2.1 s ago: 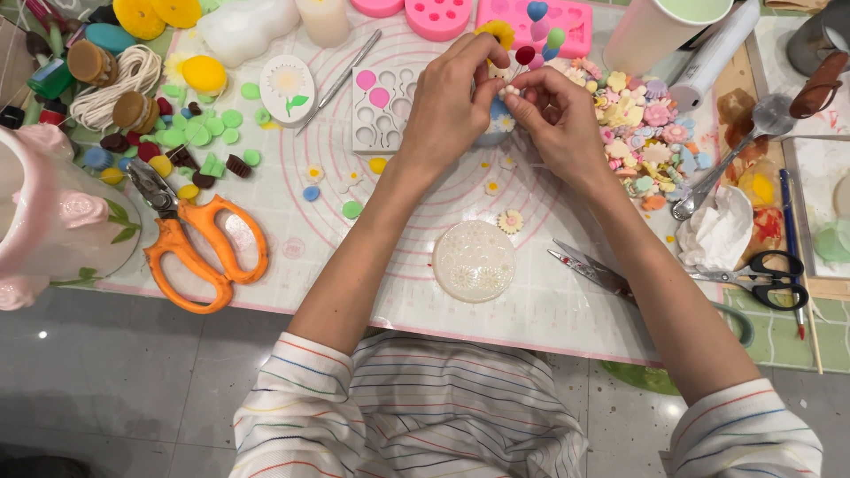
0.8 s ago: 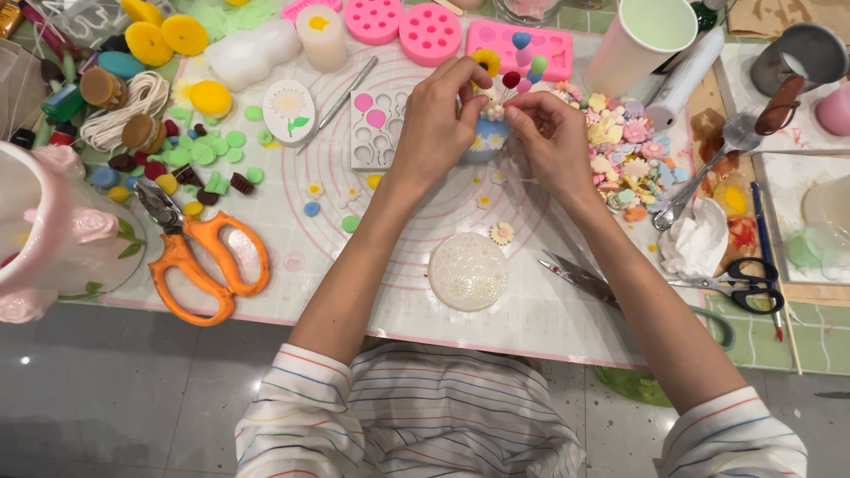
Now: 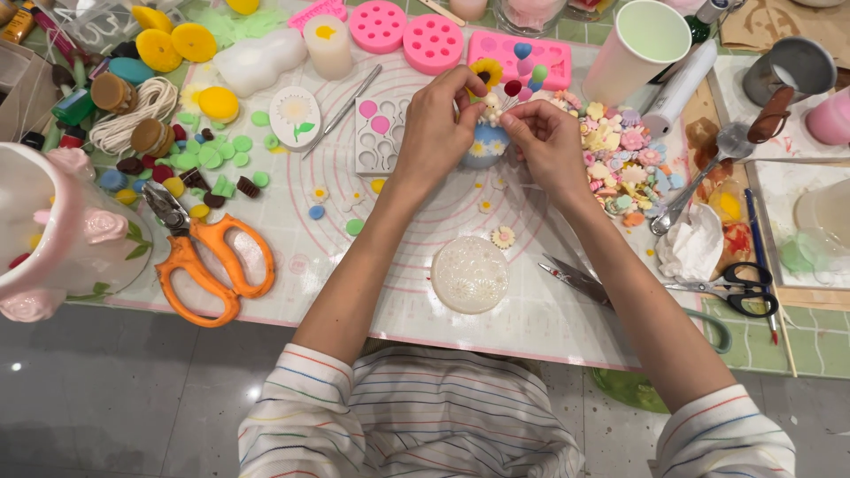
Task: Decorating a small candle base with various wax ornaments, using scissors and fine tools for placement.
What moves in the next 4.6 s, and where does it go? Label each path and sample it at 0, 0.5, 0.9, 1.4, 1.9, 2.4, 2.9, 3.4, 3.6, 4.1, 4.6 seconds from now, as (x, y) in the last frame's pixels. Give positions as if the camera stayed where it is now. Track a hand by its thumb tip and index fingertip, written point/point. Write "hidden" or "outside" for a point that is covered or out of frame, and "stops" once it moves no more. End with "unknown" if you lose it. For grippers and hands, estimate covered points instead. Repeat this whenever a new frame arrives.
blue decorated candle: (485, 142) (489, 142) (483, 142) (482, 139) (477, 117) (495, 152) (486, 156) (493, 110) (495, 114) (500, 133) (500, 133)
yellow wax sunflower: (486, 73) (490, 77) (482, 79) (475, 90) (487, 60) (530, 83) (538, 74) (509, 59) (501, 61) (484, 85) (485, 85)
left hand: (480, 105)/(478, 93) (482, 103)/(479, 89) (468, 118)/(440, 77) (501, 173)/(450, 81) (490, 148)/(446, 50) (474, 183)/(500, 67) (479, 177)/(514, 70) (505, 144)/(484, 63) (508, 142)/(479, 69) (479, 137)/(465, 92) (475, 128)/(472, 107)
right hand: (504, 118)/(506, 121) (511, 120)/(511, 123) (550, 126)/(543, 129) (563, 115)/(548, 115) (559, 119)/(544, 115) (540, 121)/(517, 112) (532, 131)/(502, 127) (534, 145)/(529, 126) (531, 148)/(531, 122) (535, 173)/(537, 143) (537, 168)/(545, 136)

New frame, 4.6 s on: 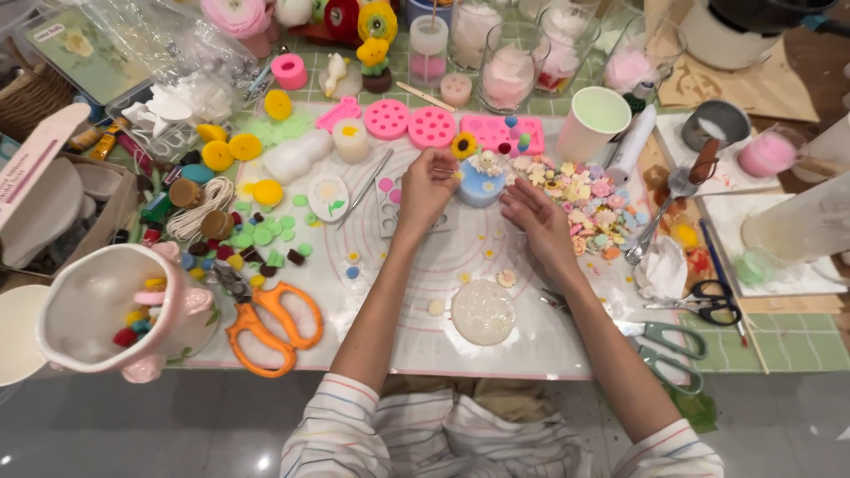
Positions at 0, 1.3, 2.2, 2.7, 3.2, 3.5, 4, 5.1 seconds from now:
yellow wax sunflower: (462, 146) (455, 136) (462, 171) (493, 186) (497, 199) (469, 200) (374, 193) (388, 238)
large green-handled scissors: (635, 333) (635, 333) (635, 333) (635, 333) (635, 333) (635, 333) (606, 322) (634, 254)
left hand: (458, 181)/(453, 164) (445, 144)/(454, 117) (471, 177)/(478, 146) (507, 201)/(508, 154) (491, 205)/(512, 187) (464, 208)/(481, 189) (378, 197)/(386, 192) (389, 253)/(403, 246)
right hand: (515, 207)/(518, 181) (466, 211)/(528, 140) (507, 191)/(507, 164) (518, 201)/(521, 187) (525, 211)/(539, 178) (603, 211)/(603, 200) (613, 325)/(621, 309) (622, 314)/(621, 298)

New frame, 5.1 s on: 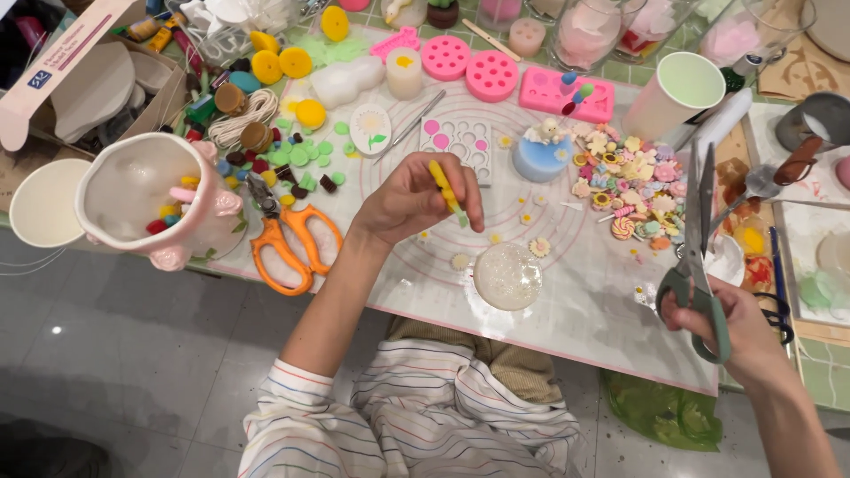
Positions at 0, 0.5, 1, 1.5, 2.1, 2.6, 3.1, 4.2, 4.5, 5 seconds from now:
yellow wax sunflower: (442, 185) (462, 187) (464, 201) (464, 201) (464, 201) (464, 201) (464, 201) (464, 201) (468, 201) (487, 161)
large green-handled scissors: (695, 259) (638, 226) (624, 224) (465, 203) (349, 166) (364, 164) (671, 324) stops
thin piece of wire: hidden hidden hidden hidden hidden (313, 90) (439, 135) (520, 177) (526, 203) (527, 165)
left hand: (440, 201)/(456, 197) (468, 206)/(467, 175) (307, 116)/(305, 104) (320, 125)/(320, 124) (324, 116)/(326, 113) (321, 82)/(319, 79) (430, 136)/(430, 133) (498, 183)/(486, 177) (483, 214)/(453, 191) (500, 173)/(485, 144)
right hand: (669, 318)/(671, 302) (614, 276)/(615, 276) (612, 267)/(611, 266) (475, 255)/(522, 224) (349, 211)/(404, 190) (371, 201)/(418, 188) (674, 362)/(723, 378) (544, 192)/(540, 186) (537, 180)/(534, 177) (549, 157)/(537, 152)

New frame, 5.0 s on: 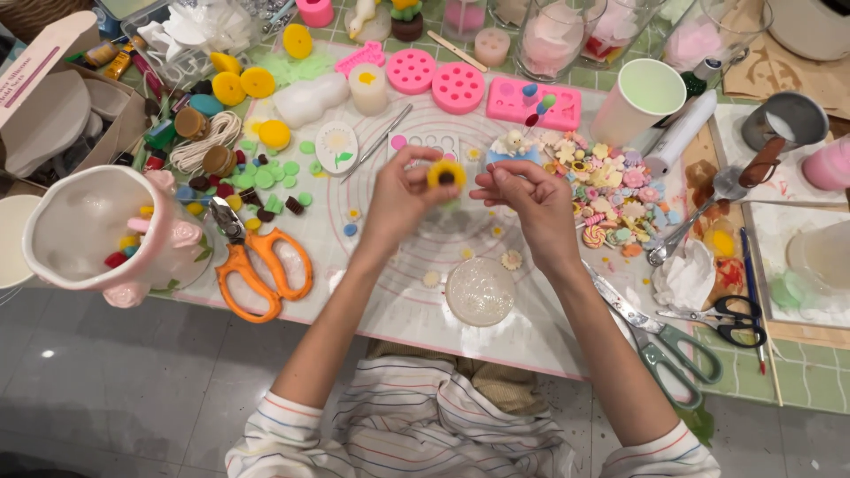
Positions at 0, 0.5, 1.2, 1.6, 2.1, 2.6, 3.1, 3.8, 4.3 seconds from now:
yellow wax sunflower: (446, 177) (473, 97) (468, 106) (460, 108) (469, 160) (474, 158) (488, 163) (517, 169) (568, 192)
large green-handled scissors: (640, 332) (640, 332) (640, 332) (640, 332) (640, 332) (640, 332) (647, 325) (624, 291) (617, 267)
thin piece of wire: (481, 183) (490, 141) (508, 155) (507, 153) (508, 145) (517, 162) (532, 155) (566, 181) (636, 201)
left hand: (455, 191)/(440, 162) (475, 92)/(485, 93) (468, 98)/(479, 98) (459, 100)/(470, 99) (486, 142)/(498, 143) (494, 155)/(501, 161) (511, 150)/(516, 161) (548, 179)/(555, 180) (618, 194)/(621, 203)
right hand: (502, 175)/(490, 169) (503, 150)/(496, 154) (527, 146)/(519, 149) (526, 155)/(524, 152) (540, 148)/(519, 144) (558, 215)/(557, 192) (679, 374)/(702, 358) (622, 383)/(611, 349) (665, 331)/(584, 313)

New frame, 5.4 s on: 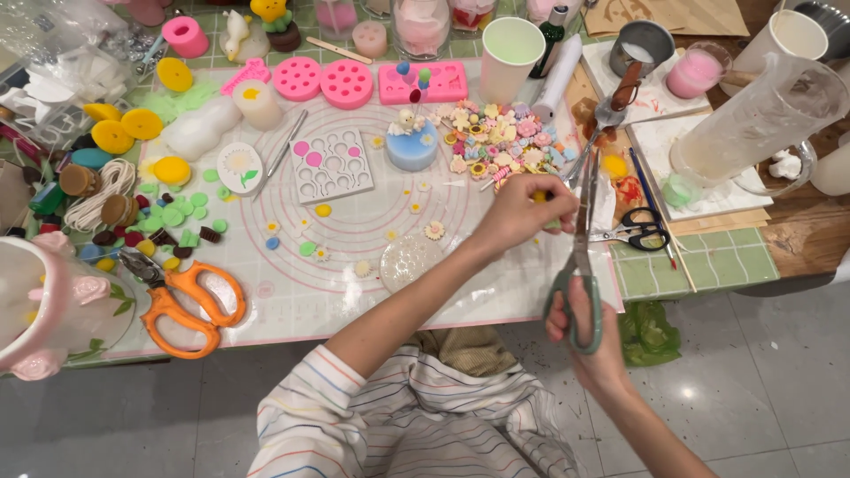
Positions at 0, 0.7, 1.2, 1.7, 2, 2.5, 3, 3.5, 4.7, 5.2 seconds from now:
yellow wax sunflower: (542, 199) (398, 146) (394, 141) (362, 109) (356, 102) (361, 111) (362, 110) (365, 114) (369, 120) (372, 120)
large green-handled scissors: (580, 252) (617, 258) (599, 276) stops
thin piece of wire: (580, 203) (434, 138) (433, 152) (432, 126) (393, 140) (389, 141) (392, 149) stops
left hand: (573, 201)/(572, 209) (420, 138)/(428, 145) (423, 147)/(425, 155) (379, 117)/(390, 94) (361, 104)/(364, 89) (363, 111)/(362, 95) (375, 119)/(371, 92) (378, 124)/(375, 95) (381, 132)/(380, 100) (383, 132)/(380, 98)
right hand: (578, 279)/(559, 305) (654, 280)/(652, 253) (485, 168)/(478, 134) (437, 119)/(436, 111) (405, 143)/(399, 139) (399, 141)/(394, 140) (401, 152)/(398, 155) stops

